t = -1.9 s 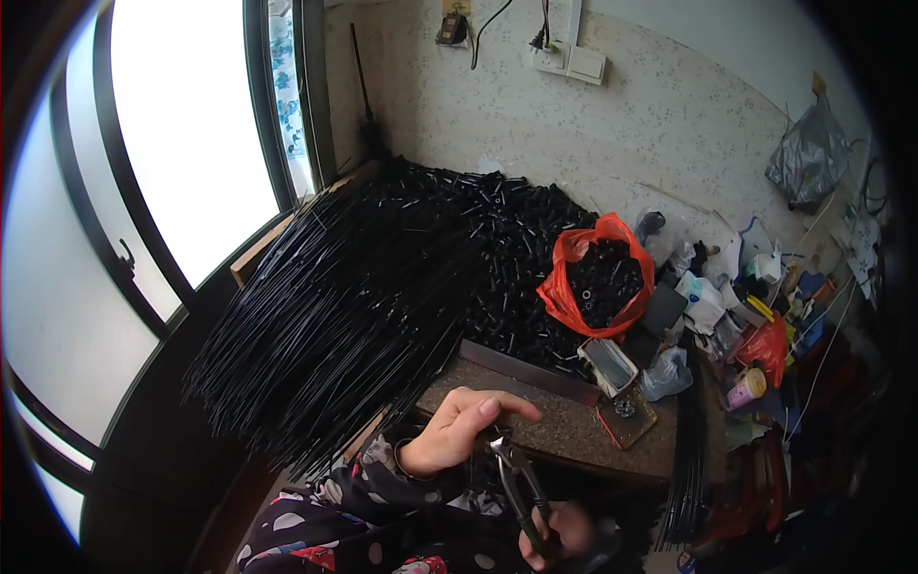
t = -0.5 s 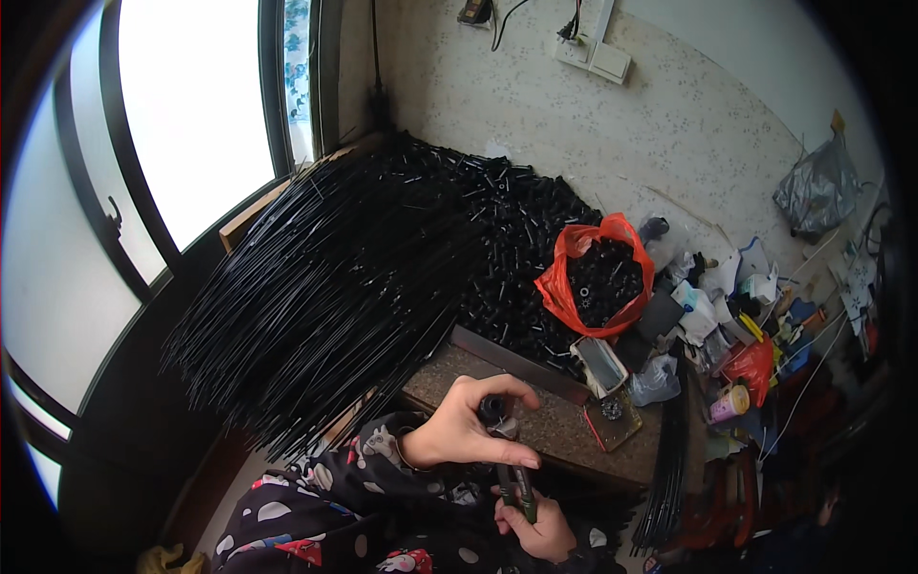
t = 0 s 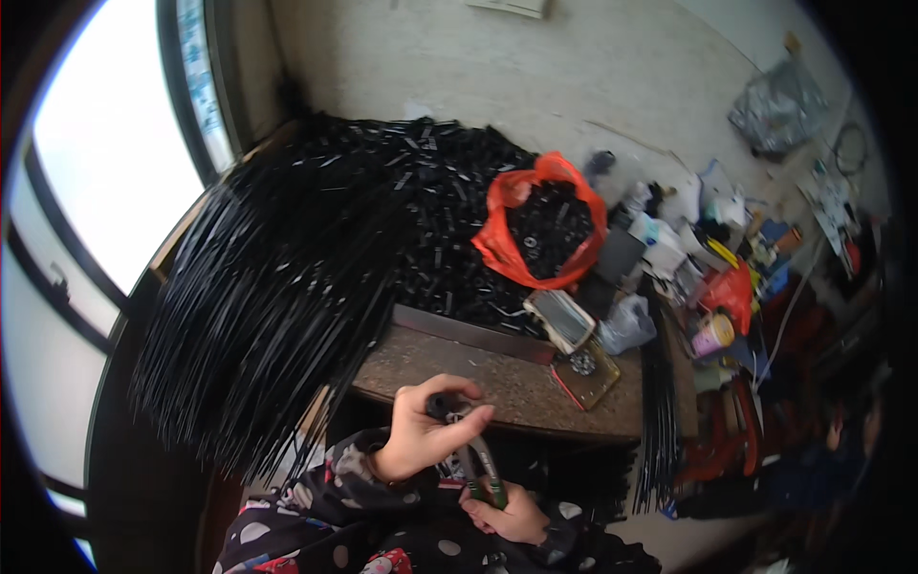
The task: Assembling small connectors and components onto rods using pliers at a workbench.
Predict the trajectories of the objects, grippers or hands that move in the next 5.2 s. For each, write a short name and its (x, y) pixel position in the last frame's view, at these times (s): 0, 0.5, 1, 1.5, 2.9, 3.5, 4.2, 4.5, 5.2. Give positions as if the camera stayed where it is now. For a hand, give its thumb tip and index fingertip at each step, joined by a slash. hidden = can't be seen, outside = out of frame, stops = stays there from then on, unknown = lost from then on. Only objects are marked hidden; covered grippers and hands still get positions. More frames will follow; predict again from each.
green-handled pliers: (476, 462) (574, 358) (619, 340) (614, 400) (490, 460) (516, 393) stops
black rod bundle with connector: (442, 413) (450, 402) (496, 416) (489, 442) (421, 411) (425, 432) (735, 312) (666, 384) hidden
left hand: (489, 413)/(480, 393) (501, 423)/(496, 372) (536, 440)/(539, 389) (536, 465)/(523, 394) (483, 432)/(471, 393) (459, 450)/(472, 407) (470, 466)/(489, 432) (437, 485)/(429, 478) (425, 450)/(426, 439)
right hand: (466, 503)/(461, 496) (583, 368)/(591, 358) (563, 380)/(574, 371) (508, 448)/(532, 429) (491, 495)/(492, 460) (520, 417)/(543, 403) (698, 402)/(720, 378) (679, 399)/(691, 384) (678, 403)/(691, 392)

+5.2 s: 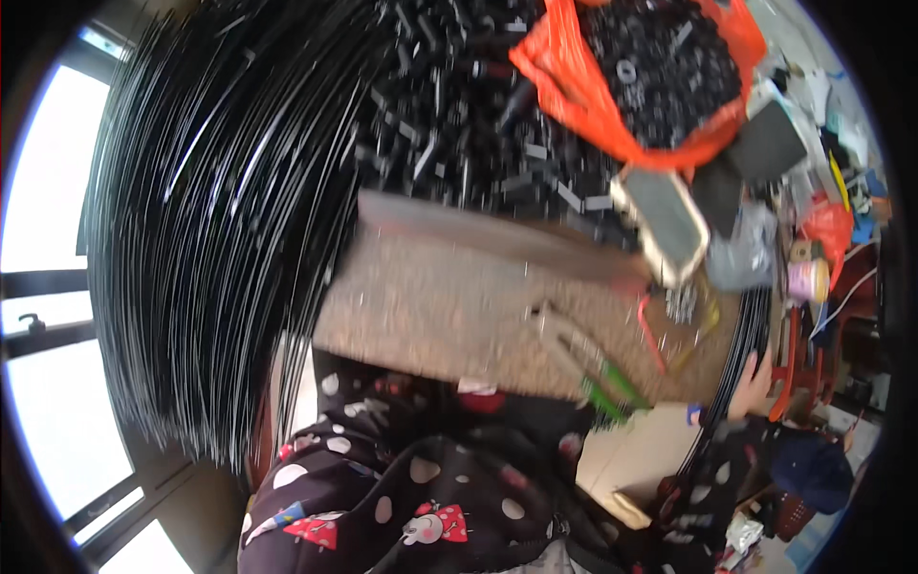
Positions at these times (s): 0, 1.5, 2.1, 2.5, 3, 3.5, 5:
bunch of thin black rods: hidden hidden hidden hidden (169, 204) (63, 304) (517, 252)
left hand: (448, 340)/(450, 322) (464, 394)/(465, 377) (385, 463)/(384, 443) (217, 230)/(219, 230) (183, 221)/(173, 229) (64, 318)/(66, 327) (573, 393)/(623, 337)
right hand: (754, 353)/(769, 342) (526, 438)/(525, 433) (536, 459)/(543, 454) (554, 369)/(554, 352) (582, 351)/(575, 326) (580, 350)/(573, 326) (528, 452)/(519, 428)

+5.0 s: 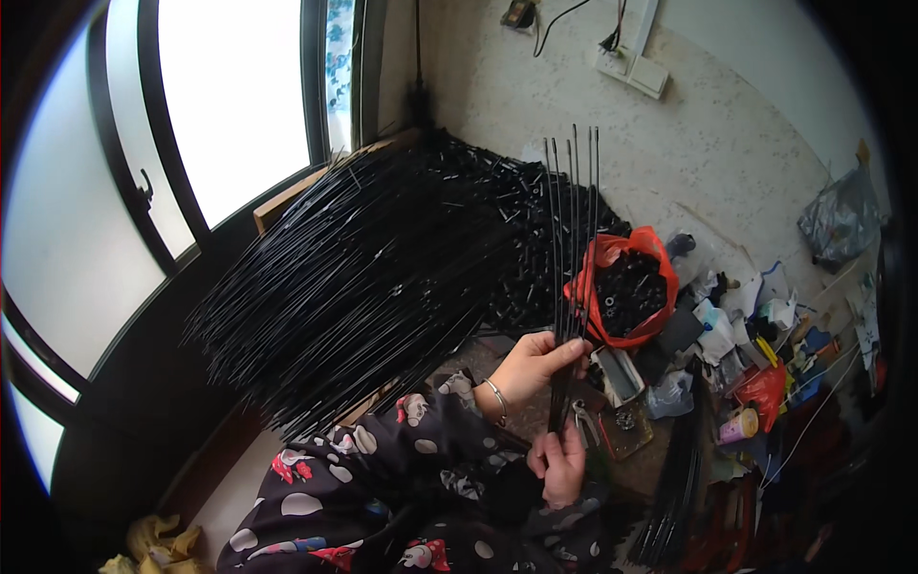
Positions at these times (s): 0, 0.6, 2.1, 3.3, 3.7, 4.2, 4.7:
bunch of thin black rods: (567, 323) (445, 257) (613, 339) (558, 412) (536, 404) stops
left hand: (578, 342)/(589, 345) (473, 270)/(489, 275) (391, 238)/(374, 246) (522, 475)/(535, 467) (519, 445)/(532, 392) (508, 462)/(526, 459) (508, 465)/(528, 462)
right hand: (547, 433)/(543, 422) (593, 404)/(585, 393) (581, 429)/(573, 421) (596, 377)/(548, 380) (640, 419)/(561, 419) (585, 364)/(579, 351) (595, 366)/(594, 353)

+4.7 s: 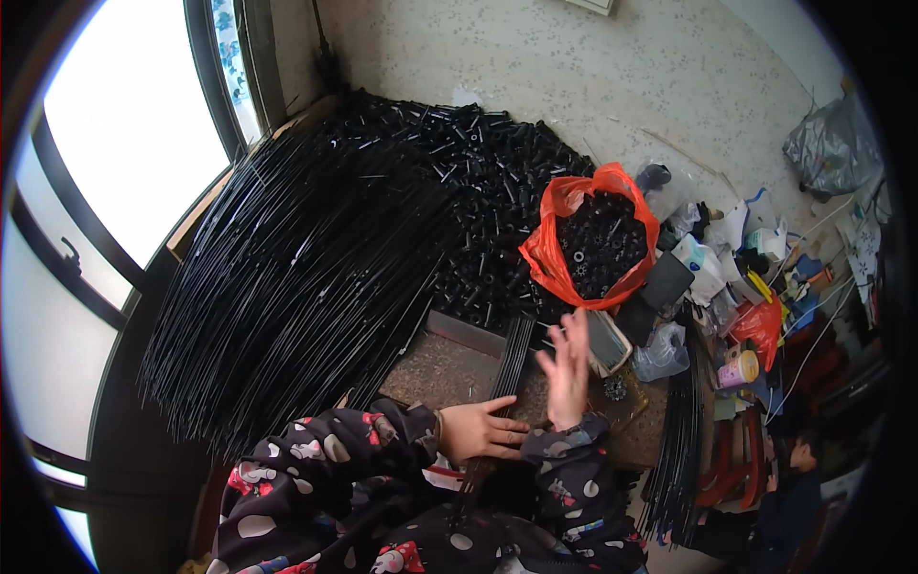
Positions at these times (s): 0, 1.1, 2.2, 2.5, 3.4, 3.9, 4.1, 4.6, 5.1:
bunch of thin black rods: (505, 390) (499, 402) (508, 365) (511, 372) (503, 382) (504, 387) (502, 378) (495, 390) (490, 387)
short thin metal wire: hidden hidden (580, 338) (560, 407) (559, 416) (564, 427) (521, 424) (511, 454) (502, 479)
left hand: (491, 461)/(514, 455) (498, 453)/(516, 436) (547, 437)/(564, 421) (549, 439)/(561, 423) (553, 458)/(564, 438) (549, 466)/(558, 445) (512, 457)/(529, 416) (469, 456)/(503, 415) (468, 473)/(496, 410)
right hand: (573, 342)/(571, 322) (526, 461)/(517, 434) (597, 369)/(595, 355) (580, 443)/(584, 428) (582, 453)/(574, 441) (556, 456)/(551, 437) (557, 455)/(542, 438) (604, 338)/(604, 334) (598, 344)/(601, 340)

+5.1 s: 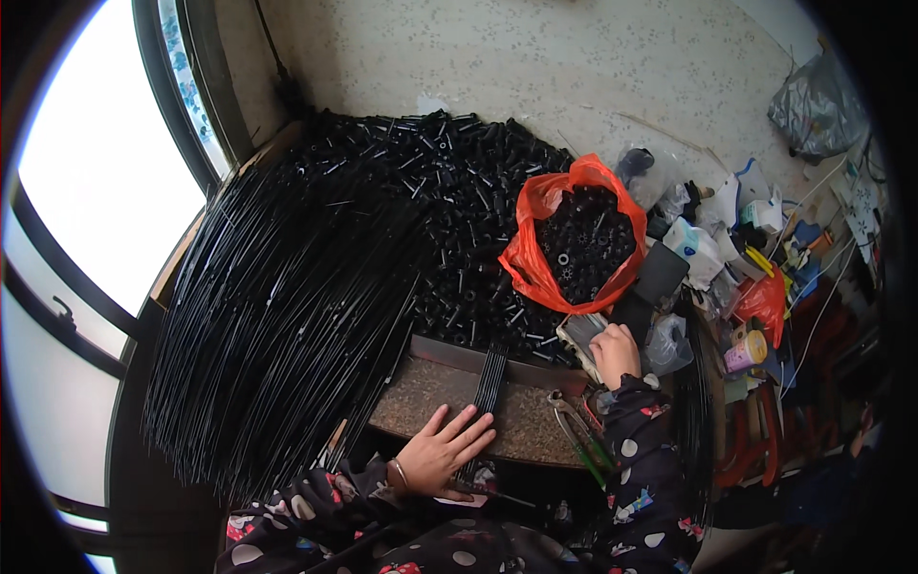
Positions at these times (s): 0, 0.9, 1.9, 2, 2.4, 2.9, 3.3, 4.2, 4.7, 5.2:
short thin metal wire: (591, 333) (514, 360) (526, 361) (518, 358) (594, 331) (533, 352) (525, 363) (523, 361) (519, 358) (503, 290)
right hand: (594, 347)/(596, 342) (531, 366)/(526, 361) (546, 371)/(541, 364) (538, 365)/(534, 359) (599, 336)/(602, 335) (553, 360)/(549, 355) (551, 369)/(544, 366) (553, 367)/(547, 364) (546, 360)/(539, 357) (521, 407)/(506, 362)

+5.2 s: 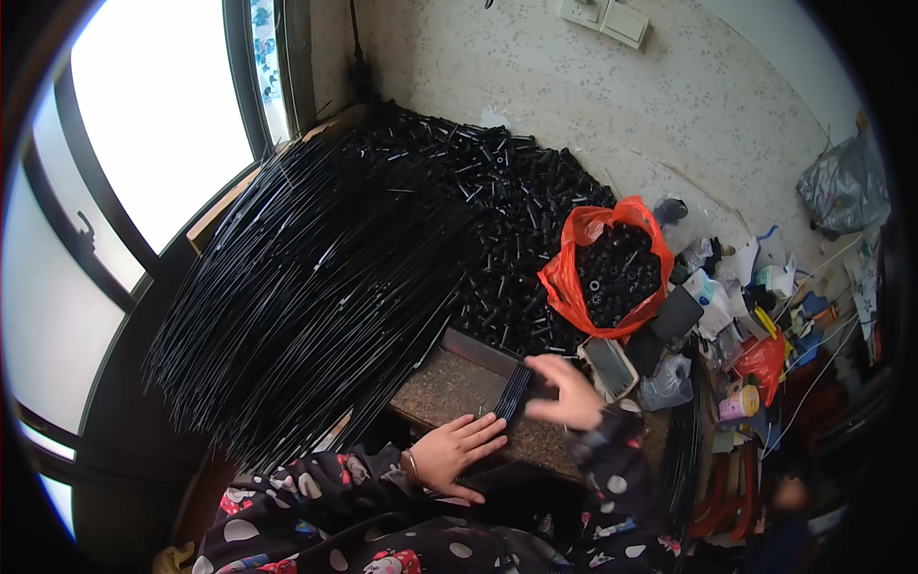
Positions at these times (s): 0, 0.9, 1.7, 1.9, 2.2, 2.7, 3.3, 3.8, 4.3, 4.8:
bunch of thin black rods: (503, 412) (505, 383) (504, 463) (504, 501) (508, 487) (512, 480) (494, 499) (493, 509) (481, 512) (474, 519)
short thin metal wire: hidden hidden (528, 458) (530, 451) (533, 441) (529, 435) (508, 450) (522, 463) (518, 469) (499, 467)
short thin metal wire: (549, 299) (541, 23) hidden hidden hidden hidden hidden hidden hidden hidden
black plastic tube connectors: hidden hidden hidden hidden hidden hidden (504, 265) (479, 411) (487, 407) (475, 438)
left hand: (485, 497)/(507, 435) (518, 420)/(519, 423) (550, 429)/(556, 418) (547, 487)/(573, 469) (550, 285)/(557, 264) (546, 215)/(543, 206) (506, 281)/(500, 270) (490, 413)/(492, 400) (512, 414)/(511, 414) (487, 458)/(500, 448)
right hand: (540, 411)/(534, 367) (501, 495)/(485, 479) (504, 457)/(488, 446) (526, 447)/(515, 435) (536, 446)/(528, 441) (540, 443)/(534, 437) (519, 459)/(514, 447) (530, 468)/(525, 462) (510, 469)/(509, 464) (508, 472)/(518, 463)

